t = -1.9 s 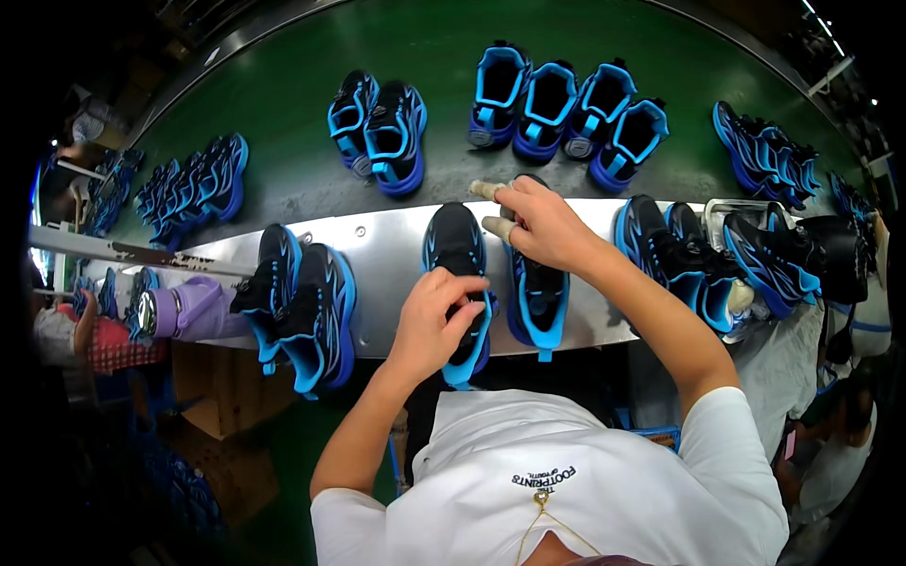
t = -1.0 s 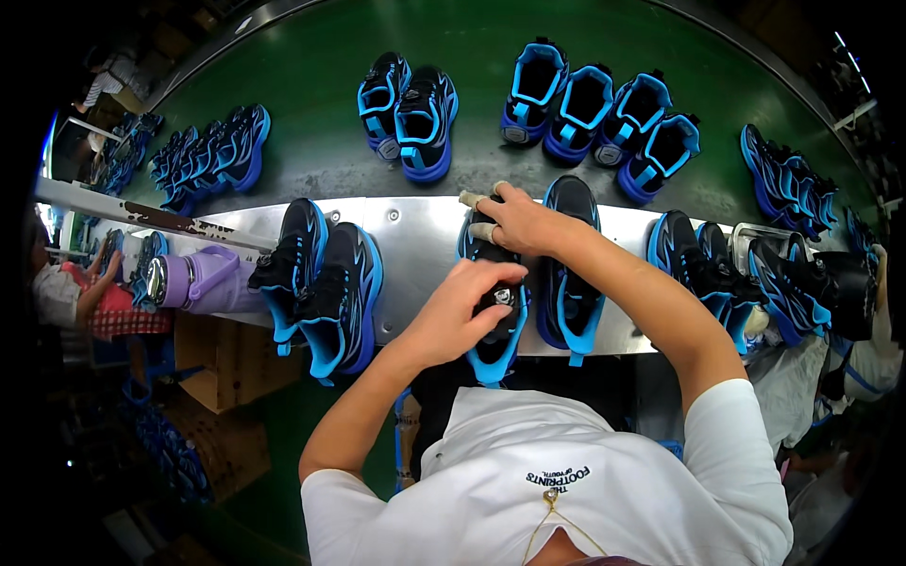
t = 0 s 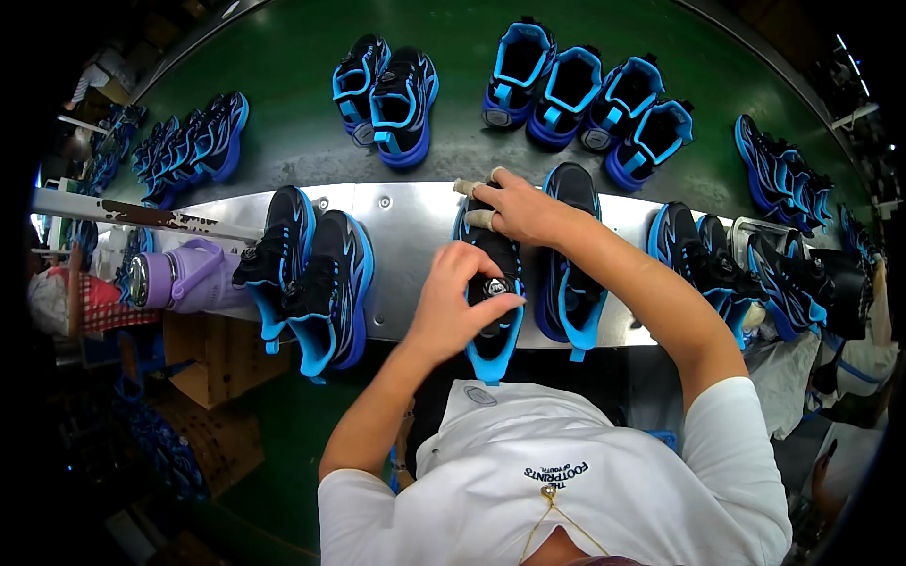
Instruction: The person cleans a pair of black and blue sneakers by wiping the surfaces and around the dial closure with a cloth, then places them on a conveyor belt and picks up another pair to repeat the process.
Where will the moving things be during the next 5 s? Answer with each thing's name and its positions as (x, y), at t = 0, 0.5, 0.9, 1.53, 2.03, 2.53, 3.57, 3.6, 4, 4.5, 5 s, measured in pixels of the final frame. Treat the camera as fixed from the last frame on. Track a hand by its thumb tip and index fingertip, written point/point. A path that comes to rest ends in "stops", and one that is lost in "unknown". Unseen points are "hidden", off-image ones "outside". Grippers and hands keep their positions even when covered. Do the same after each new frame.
black and blue sneaker: (490, 283) (485, 284) (481, 280) (488, 279) (494, 277) (498, 279) (513, 192) (507, 178) (418, 60) (374, 89) (374, 89)
black and blue sneaker: (571, 262) (571, 262) (571, 262) (571, 262) (571, 262) (571, 262) (589, 205) (581, 192) (481, 61) (433, 84) (433, 84)
black and blue sneaker: (517, 75) (517, 75) (517, 75) (517, 75) (517, 75) (517, 75) (599, 80) (606, 83) (603, 102) (509, 281) (519, 282)
black and blue sneaker: (565, 98) (565, 98) (565, 98) (565, 98) (565, 98) (565, 98) (644, 98) (652, 99) (649, 115) (581, 287) (577, 287)
left hand: (510, 302)/(493, 276) (492, 314)/(500, 288) (451, 333)/(465, 327) (468, 309)/(468, 305) (515, 290)/(488, 273) (503, 337)/(504, 330) (571, 280)/(572, 263) (560, 258)/(561, 239) (462, 120)/(470, 94) (508, 271)/(503, 236) (507, 284)/(536, 257)
right hand: (475, 222)/(459, 190) (471, 222)/(454, 187) (505, 310)/(469, 275) (515, 294)/(510, 217) (514, 306)/(494, 260) (512, 305)/(492, 276) (597, 121)/(612, 102) (609, 122)/(625, 104) (605, 135)/(618, 121) (585, 372)/(592, 336) (595, 302)/(579, 271)

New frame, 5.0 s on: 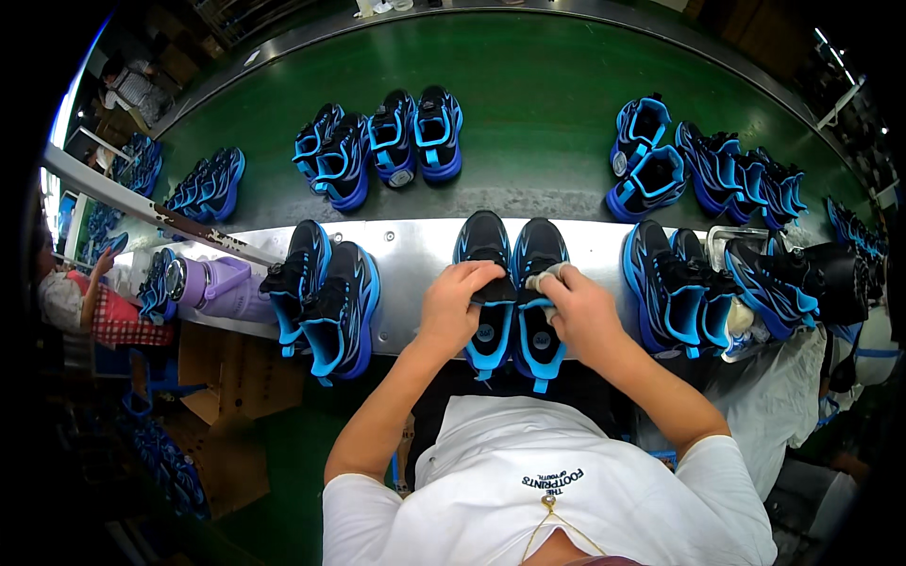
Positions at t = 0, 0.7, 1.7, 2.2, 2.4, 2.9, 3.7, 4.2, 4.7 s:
left hand: (478, 297)/(498, 272) (489, 327)/(507, 318) (511, 325)/(518, 305) (521, 313)/(508, 299) (526, 315)/(514, 301) (517, 324)/(515, 300) (509, 322)/(510, 298) (552, 342)/(563, 345) (555, 336)/(569, 345)
right hand: (557, 310)/(536, 281) (577, 331)/(554, 295) (564, 332)/(542, 293) (569, 309)/(556, 287) (565, 313)/(558, 294) (559, 316)/(554, 293) (558, 321)/(539, 286) (549, 326)/(509, 288) (544, 319)/(517, 279)

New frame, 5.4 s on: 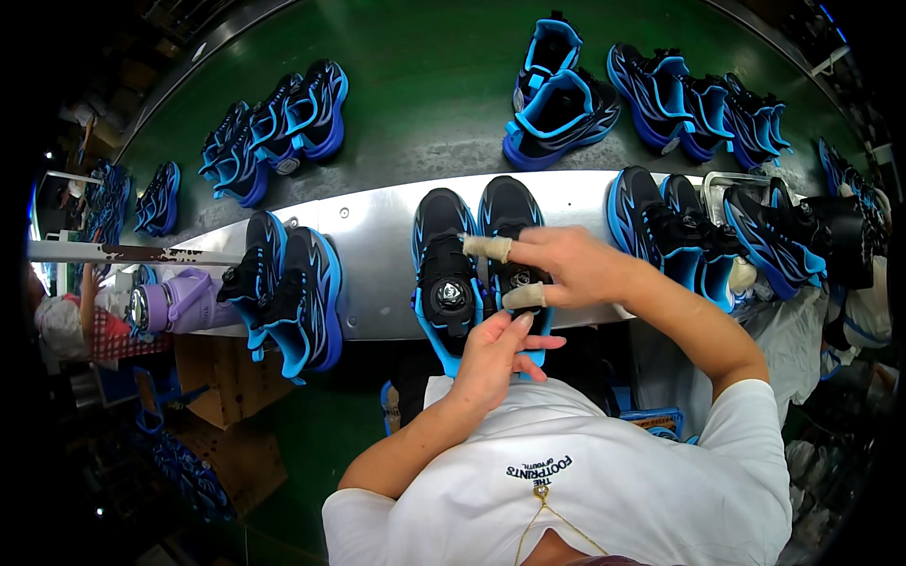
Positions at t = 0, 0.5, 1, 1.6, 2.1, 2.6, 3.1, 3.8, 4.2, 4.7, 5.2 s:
black and blue sneaker: (447, 275) (447, 275) (447, 275) (447, 275) (447, 275) (447, 275) (465, 279) (477, 281) stops
black and blue sneaker: (512, 265) (513, 265) (519, 265) (525, 265) (527, 267) (536, 271) (536, 273) (538, 281) stops
left hand: (524, 311)/(541, 321) (526, 313)/(542, 319) (526, 310)/(540, 319) (536, 339)/(544, 336) (547, 284)/(514, 280) (536, 296)/(537, 263) (477, 274)/(472, 248) (493, 310)/(492, 271) (489, 306)/(490, 268) (491, 301)/(490, 267) (485, 312)/(480, 285)
right hand: (513, 284)/(474, 250) (523, 301)/(470, 255) (529, 270)/(503, 195) (553, 284)/(555, 214) (532, 301)/(523, 236) (542, 303)/(534, 234) (544, 262)/(539, 213) (473, 225)/(453, 200) stops

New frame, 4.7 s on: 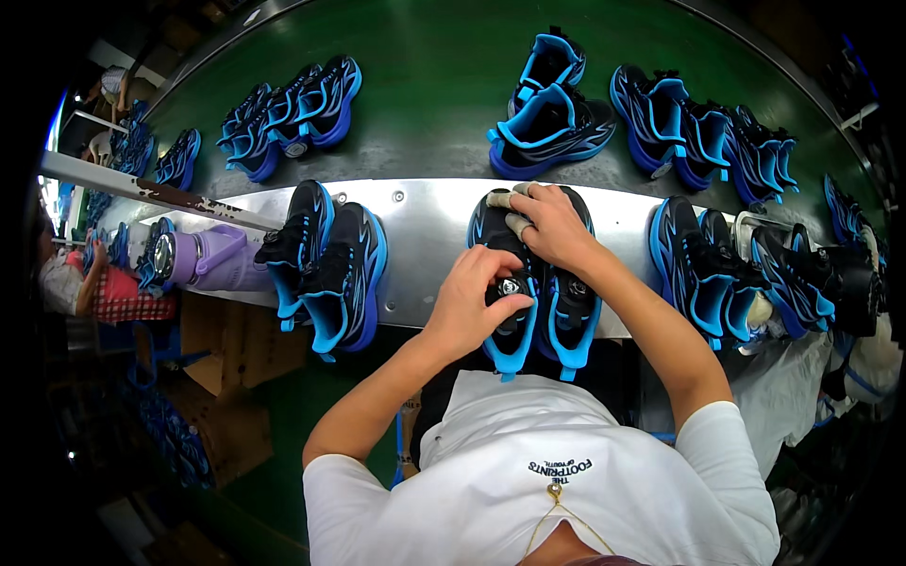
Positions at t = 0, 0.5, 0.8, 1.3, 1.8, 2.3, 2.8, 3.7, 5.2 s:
black and blue sneaker: (504, 283) (506, 281) (505, 283) (502, 282) (503, 271) (372, 253) (363, 85) (353, 97) (353, 97)
black and blue sneaker: (569, 287) (569, 287) (569, 287) (569, 287) (568, 280) (462, 224) (410, 75) (406, 85) (406, 85)
black and blue sneaker: (549, 68) (549, 68) (549, 68) (549, 68) (549, 68) (549, 68) (549, 68) (515, 245) (525, 269)
black and blue sneaker: (549, 132) (549, 132) (549, 132) (549, 132) (549, 132) (549, 132) (509, 127) (575, 258) (585, 275)
left hand: (524, 300)/(527, 268) (516, 310)/(515, 284) (522, 306)/(502, 279) (524, 304)/(509, 279) (520, 380)/(531, 341) (407, 239)/(400, 224) (375, 90)/(375, 76) (520, 344)/(502, 324) (528, 286)/(527, 257)
right hand: (514, 222)/(496, 202) (513, 221)/(499, 201) (513, 223)/(499, 202) (513, 221)/(497, 202) (534, 201)/(523, 187) (570, 162)/(561, 152) (470, 180)/(469, 134) (573, 341)/(579, 310) (579, 288)/(569, 265)

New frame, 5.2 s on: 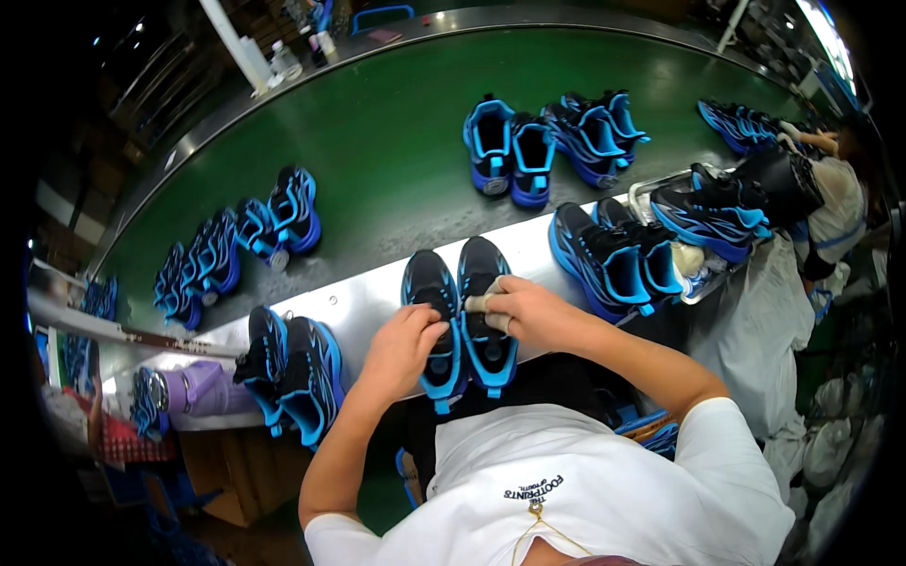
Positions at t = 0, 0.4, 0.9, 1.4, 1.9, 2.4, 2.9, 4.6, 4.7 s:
left hand: (444, 339)/(435, 315) (447, 349)/(449, 333) (451, 346)/(450, 333) (490, 356)/(497, 351) (503, 336)/(516, 343) (506, 338)/(518, 343) (504, 339)/(516, 343) (458, 337)/(463, 312) (458, 339)/(462, 314)
right hand: (486, 323)/(471, 308) (491, 332)/(484, 317) (494, 332)/(480, 318) (502, 327)/(496, 305) (488, 322)/(456, 301) (492, 326)/(461, 301) (497, 334)/(461, 306) (412, 281)/(400, 260) (413, 282)/(401, 263)

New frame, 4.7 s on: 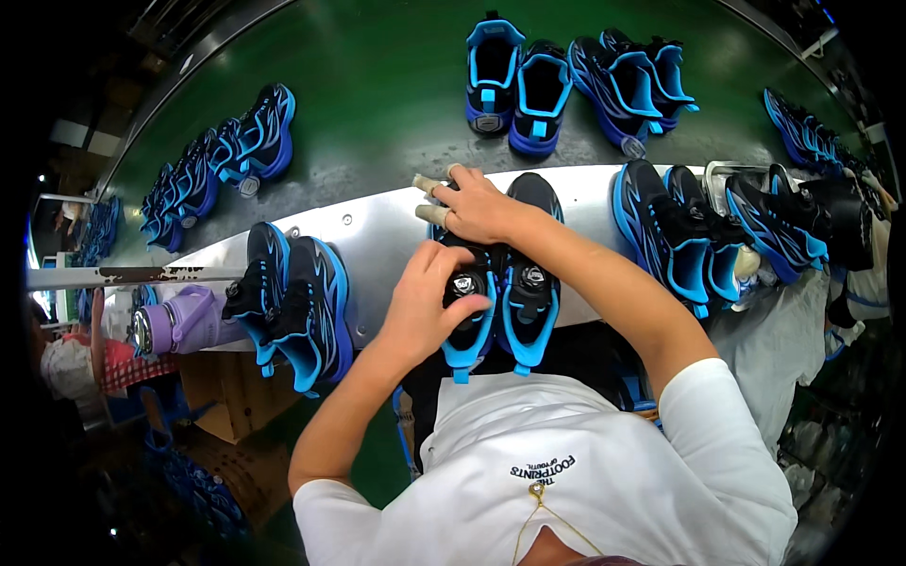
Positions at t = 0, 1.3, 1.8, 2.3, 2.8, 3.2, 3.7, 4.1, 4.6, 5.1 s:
black and blue sneaker: (464, 280) (459, 287) (455, 288) (453, 294) (455, 277) (368, 299) (224, 148) stops
black and blue sneaker: (531, 276) (531, 276) (531, 276) (531, 276) (525, 280) (437, 237) (291, 117) stops
black and blue sneaker: (493, 75) (493, 75) (493, 75) (493, 75) (493, 75) (493, 75) (442, 66) (448, 248) (457, 265) (457, 270)
black and blue sneaker: (541, 99) (541, 99) (541, 99) (541, 99) (541, 99) (541, 99) (479, 90) (511, 263) (520, 303) (514, 297)
left hand: (475, 300)/(485, 269) (466, 305)/(466, 257) (477, 305)/(459, 282) (461, 313)/(478, 286) (506, 375)/(518, 339) (434, 264)/(418, 224) (446, 106)/(439, 88) (476, 326)/(464, 312) (462, 266)/(470, 231) (469, 304)/(480, 290)
right hand: (429, 214)/(418, 187) (428, 211)/(419, 185) (430, 210)/(419, 186) (427, 212)/(416, 189) (479, 167)/(461, 159) (546, 144)/(522, 136) (476, 141)/(482, 112) (545, 337)/(532, 314) (539, 260)/(522, 237) (546, 301)/(528, 278)

